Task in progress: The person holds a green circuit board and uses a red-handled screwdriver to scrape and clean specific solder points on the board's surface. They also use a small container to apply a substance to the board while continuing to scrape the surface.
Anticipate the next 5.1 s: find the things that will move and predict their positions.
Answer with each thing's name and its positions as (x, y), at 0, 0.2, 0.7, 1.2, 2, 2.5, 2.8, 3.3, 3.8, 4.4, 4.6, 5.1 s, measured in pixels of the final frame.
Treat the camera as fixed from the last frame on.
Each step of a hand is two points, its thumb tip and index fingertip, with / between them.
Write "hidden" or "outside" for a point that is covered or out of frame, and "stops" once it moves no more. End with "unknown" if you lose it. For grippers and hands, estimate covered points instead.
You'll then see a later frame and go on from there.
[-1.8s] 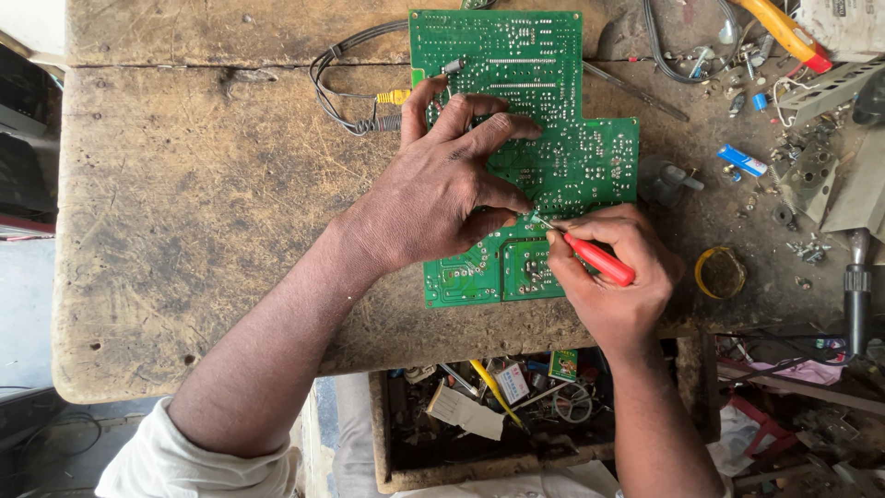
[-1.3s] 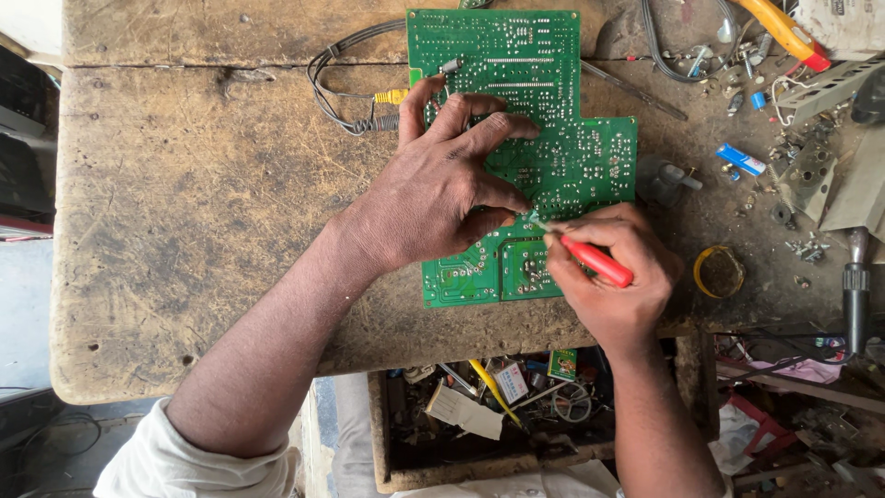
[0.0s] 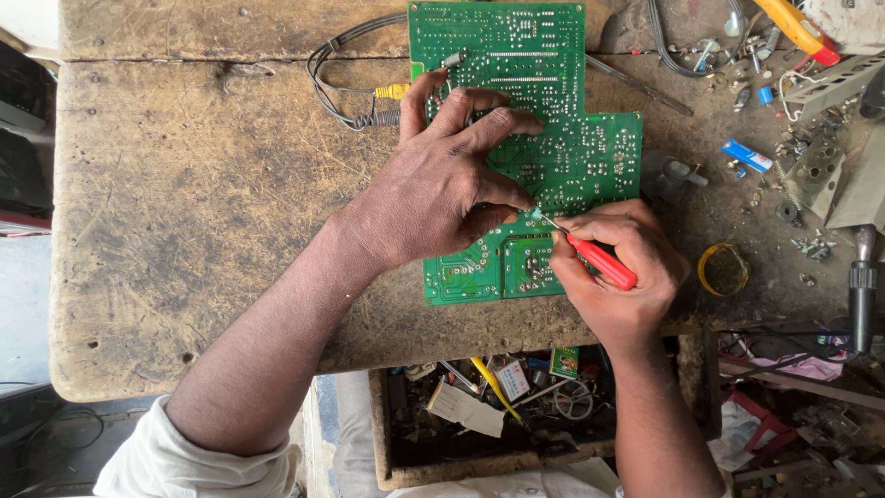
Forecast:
red-handled screwdriver: (592, 255) (591, 253) (591, 257) (606, 230) (586, 234) (621, 238) (618, 234) (598, 249) stops
right hand: (564, 235)/(583, 228) (564, 233)/(582, 227) (562, 235)/(580, 228) (569, 221)/(573, 202) (564, 232)/(562, 220) (599, 230)/(612, 209) (582, 222)/(602, 207) (566, 236)/(592, 224) (564, 235)/(589, 228) stops

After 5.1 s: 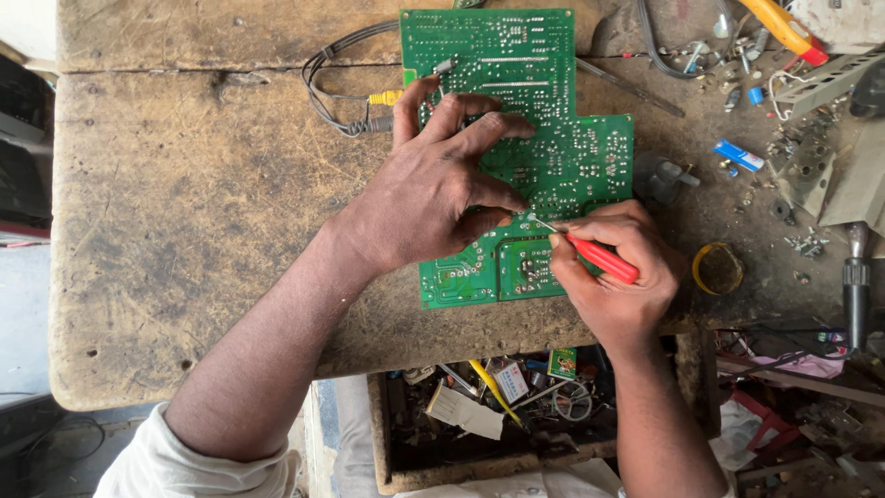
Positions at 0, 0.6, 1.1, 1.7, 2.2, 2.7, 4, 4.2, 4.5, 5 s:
red-handled screwdriver: (590, 253) (650, 246) (709, 268) (744, 279) (849, 316) (738, 289) (734, 287) (726, 283) (804, 321) (703, 285)
small round yellow tin of flux: (716, 268) (716, 268) (716, 268) (716, 268) (716, 268) (716, 268) (696, 266) (687, 264) (686, 266) (677, 263)
left hand: (504, 230)/(523, 216) (506, 232)/(528, 214) (502, 231)/(522, 207) (499, 231)/(518, 207) (496, 229)/(519, 204) (498, 232)/(518, 204) (495, 224)/(517, 204) (494, 224)/(513, 206) (500, 223)/(521, 205) (520, 232)/(547, 219)
right hand: (558, 238)/(578, 234) (621, 230)/(652, 210) (688, 248)/(695, 234) (681, 280)/(770, 252) (818, 296)/(825, 282) (712, 280)/(750, 281) (670, 277)/(730, 258) (677, 284)/(731, 264) (758, 293)/(793, 276) (663, 288)/(728, 259)

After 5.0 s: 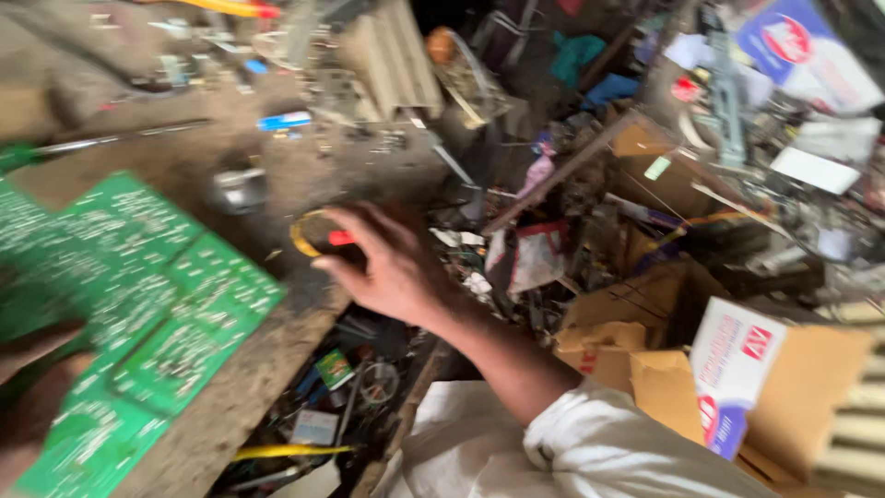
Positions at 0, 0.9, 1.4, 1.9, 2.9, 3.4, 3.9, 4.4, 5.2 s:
red-handled screwdriver: (340, 238) (210, 331) (216, 334) (213, 330) (204, 319) (203, 308) (210, 297) (225, 295) (228, 301)
small round yellow tin of flux: (317, 235) (143, 329) (141, 331) (141, 336) (155, 338) stops
left hand: (127, 349)/(129, 321) (172, 387)/(89, 292) (169, 400)/(111, 302) (162, 397)/(112, 309) (167, 400)/(124, 311) (162, 401)/(118, 310) (166, 398)/(126, 310) (168, 403)/(128, 311) (162, 398)/(122, 308)
right hand: (322, 262)/(332, 208) (162, 364)/(144, 314) (179, 357)/(152, 310) (172, 362)/(152, 314) (188, 328)/(180, 301) (189, 320)/(186, 293) (204, 312)/(203, 290) (221, 311)/(220, 283) (227, 311)/(224, 288)

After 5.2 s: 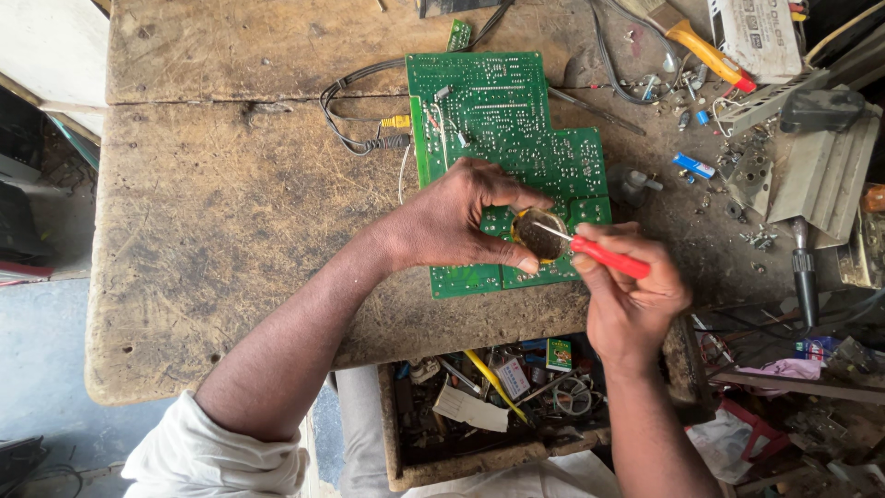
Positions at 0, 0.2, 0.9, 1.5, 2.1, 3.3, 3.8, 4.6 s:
red-handled screwdriver: (596, 252) (634, 247) (587, 244) (565, 239) (563, 243) (566, 245) (566, 247) (562, 251)
small round yellow tin of flux: (539, 235) (539, 218) (511, 144) (515, 156) stops
left hand: (533, 275)/(553, 207) (534, 254)/(550, 197) (521, 170)/(508, 127) (525, 182)/(510, 131) (527, 187)/(511, 132) stops
right hand: (583, 257)/(608, 243) (620, 252)/(645, 244) (588, 248)/(591, 235) (571, 246)/(571, 232) stops

